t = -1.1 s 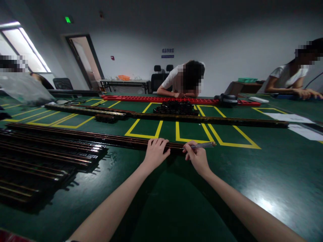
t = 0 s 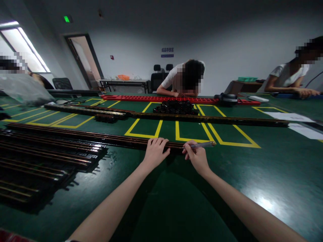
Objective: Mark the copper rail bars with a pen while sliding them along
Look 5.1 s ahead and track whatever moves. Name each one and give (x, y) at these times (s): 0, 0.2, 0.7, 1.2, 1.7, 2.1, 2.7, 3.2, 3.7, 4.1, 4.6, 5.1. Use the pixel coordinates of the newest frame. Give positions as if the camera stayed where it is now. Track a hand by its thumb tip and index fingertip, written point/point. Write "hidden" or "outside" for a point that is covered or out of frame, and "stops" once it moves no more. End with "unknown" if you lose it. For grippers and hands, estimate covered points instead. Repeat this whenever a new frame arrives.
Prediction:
gray pen: (201, 145) (201, 144) (200, 145) (201, 145) (201, 145) (201, 145) (206, 145) (203, 149) (204, 149) (200, 151) (195, 153) (182, 158)
left hand: (169, 148)/(168, 142) (169, 148)/(168, 142) (168, 147)/(168, 141) (164, 146)/(169, 142) stops
right hand: (184, 143)/(185, 150) (184, 143)/(185, 150) (184, 143)/(184, 150) (184, 144)/(183, 149) (184, 144)/(183, 149) (184, 144)/(184, 149) (190, 141)/(188, 147) (188, 142)/(187, 145) (188, 142)/(187, 145) (187, 142)/(185, 142) (185, 146)/(183, 143) (175, 153)/(177, 151)

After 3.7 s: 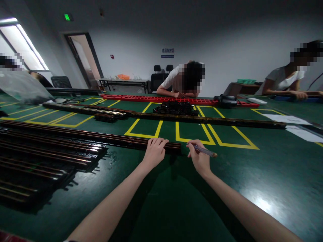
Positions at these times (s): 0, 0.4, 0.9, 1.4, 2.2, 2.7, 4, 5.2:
long black rail with copper bars: (92, 136) (90, 137) (91, 137) (93, 136) (95, 136) (103, 138) (120, 140) (118, 140)
gray pen: (203, 150) (200, 152) (194, 154) (182, 159) (181, 157) (182, 159) (182, 154) (183, 156)
right hand: (188, 143)/(187, 145) (187, 143)/(185, 143) (185, 146)/(183, 143) (175, 154)/(177, 151) (185, 152)/(180, 149) (183, 152)/(179, 151) (185, 153)/(182, 149) (188, 153)/(182, 150)

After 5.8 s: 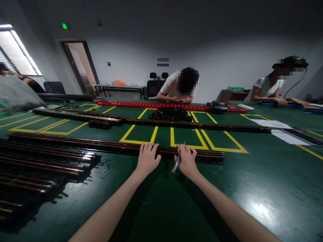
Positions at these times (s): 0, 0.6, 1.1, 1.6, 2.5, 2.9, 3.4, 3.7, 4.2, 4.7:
long black rail with copper bars: (116, 146) (127, 148) (127, 147) (138, 149) (147, 149) (148, 150) (159, 151) (161, 151) (167, 151) (168, 151)
gray pen: (178, 161) (180, 160) (178, 159) (179, 161) (179, 162) (180, 161) (185, 161) (182, 161) stops
right hand: (178, 157)/(177, 155) (183, 157)/(180, 154) (179, 157)/(178, 153) (180, 158)/(177, 155) (179, 156)/(177, 155) (181, 156)/(178, 155) (186, 156)/(183, 156) (180, 156)/(179, 156) (185, 154)/(179, 155) (178, 155)/(177, 154)

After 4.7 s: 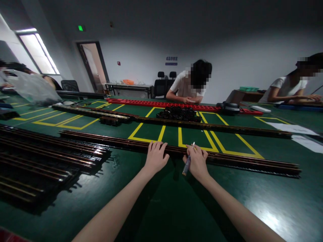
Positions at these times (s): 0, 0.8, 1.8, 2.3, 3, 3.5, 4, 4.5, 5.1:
long black rail with copper bars: (176, 151) (185, 152) (195, 154) (199, 155) (201, 156) (205, 156) (208, 156) (209, 157) (213, 157)
right hand: (187, 156)/(185, 155) (186, 156)/(186, 156) (188, 158)/(186, 156) (195, 159)/(189, 153) (191, 159)/(187, 154) (190, 159)/(187, 155) (193, 159)/(188, 154) (189, 158)/(186, 155) (195, 159)/(190, 155)

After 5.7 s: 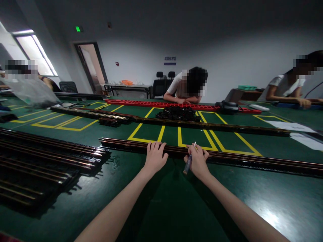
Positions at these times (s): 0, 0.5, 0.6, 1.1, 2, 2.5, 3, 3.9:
long black rail with copper bars: (213, 156) (215, 156) (215, 157) (217, 156) (220, 157) (221, 156) (224, 157) (227, 157)

